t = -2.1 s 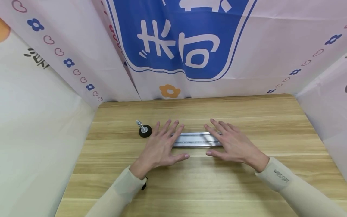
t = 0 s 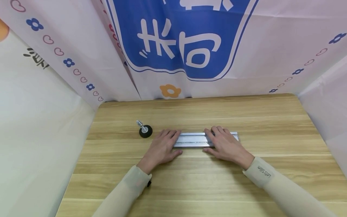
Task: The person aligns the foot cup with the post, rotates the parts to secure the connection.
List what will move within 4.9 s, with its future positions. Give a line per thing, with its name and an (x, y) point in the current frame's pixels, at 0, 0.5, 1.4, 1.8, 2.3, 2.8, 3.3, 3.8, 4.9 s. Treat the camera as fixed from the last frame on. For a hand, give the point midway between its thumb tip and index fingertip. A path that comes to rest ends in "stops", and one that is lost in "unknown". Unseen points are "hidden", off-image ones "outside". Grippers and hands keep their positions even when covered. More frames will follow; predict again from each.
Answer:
silver aluminum post: (199, 140) (199, 139) (199, 140) (199, 141) (200, 141) (202, 142) (203, 142) (204, 140) (205, 136)
left hand: (177, 140) (176, 140) (175, 140) (176, 140) (176, 141) (176, 141) (176, 140) (176, 137) (173, 130)

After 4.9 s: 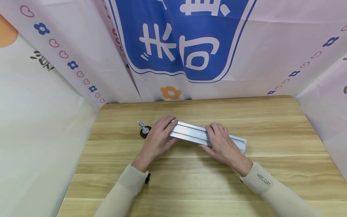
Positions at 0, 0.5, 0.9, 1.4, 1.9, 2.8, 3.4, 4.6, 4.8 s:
silver aluminum post: (205, 136) (206, 135) (207, 135) (207, 133) (207, 132) (205, 131) (203, 130) (200, 129) (198, 128)
left hand: (173, 130) (171, 127) (170, 125) (170, 122) (165, 118) (170, 119) (167, 117) stops

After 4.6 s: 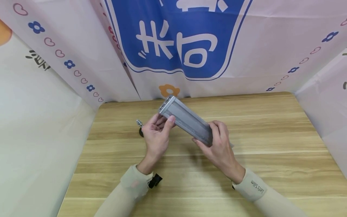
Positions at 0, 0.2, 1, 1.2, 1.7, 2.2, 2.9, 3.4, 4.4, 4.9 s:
left hand: (166, 113) (166, 113) (173, 110) (175, 109) (180, 109) (184, 109) (187, 109) (188, 113) (189, 115) (190, 115)

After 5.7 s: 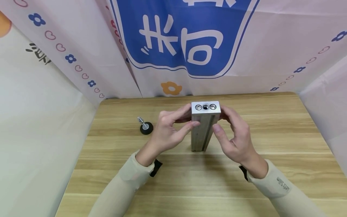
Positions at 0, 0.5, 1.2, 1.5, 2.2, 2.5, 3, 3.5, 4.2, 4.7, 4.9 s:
left hand: (194, 114) (194, 114) (193, 115) (193, 115) (192, 116) (184, 118) (171, 123) (161, 128) (152, 131) (145, 132) (142, 132)

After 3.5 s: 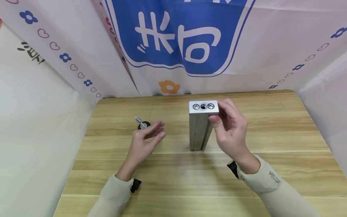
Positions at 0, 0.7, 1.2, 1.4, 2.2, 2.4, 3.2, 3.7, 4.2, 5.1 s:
left hand: (159, 128) (150, 130) (143, 132) (139, 132) (138, 127) (140, 127) (142, 128) stops

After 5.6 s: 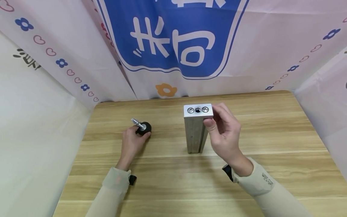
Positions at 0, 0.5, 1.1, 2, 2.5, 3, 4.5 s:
black foot cup with threaded stem: (142, 127) (143, 125) (144, 125) (150, 118) (151, 117) (150, 117) (142, 117)
left hand: (142, 130) (143, 129) (145, 127) (151, 122) (153, 121) (151, 120) (138, 121)

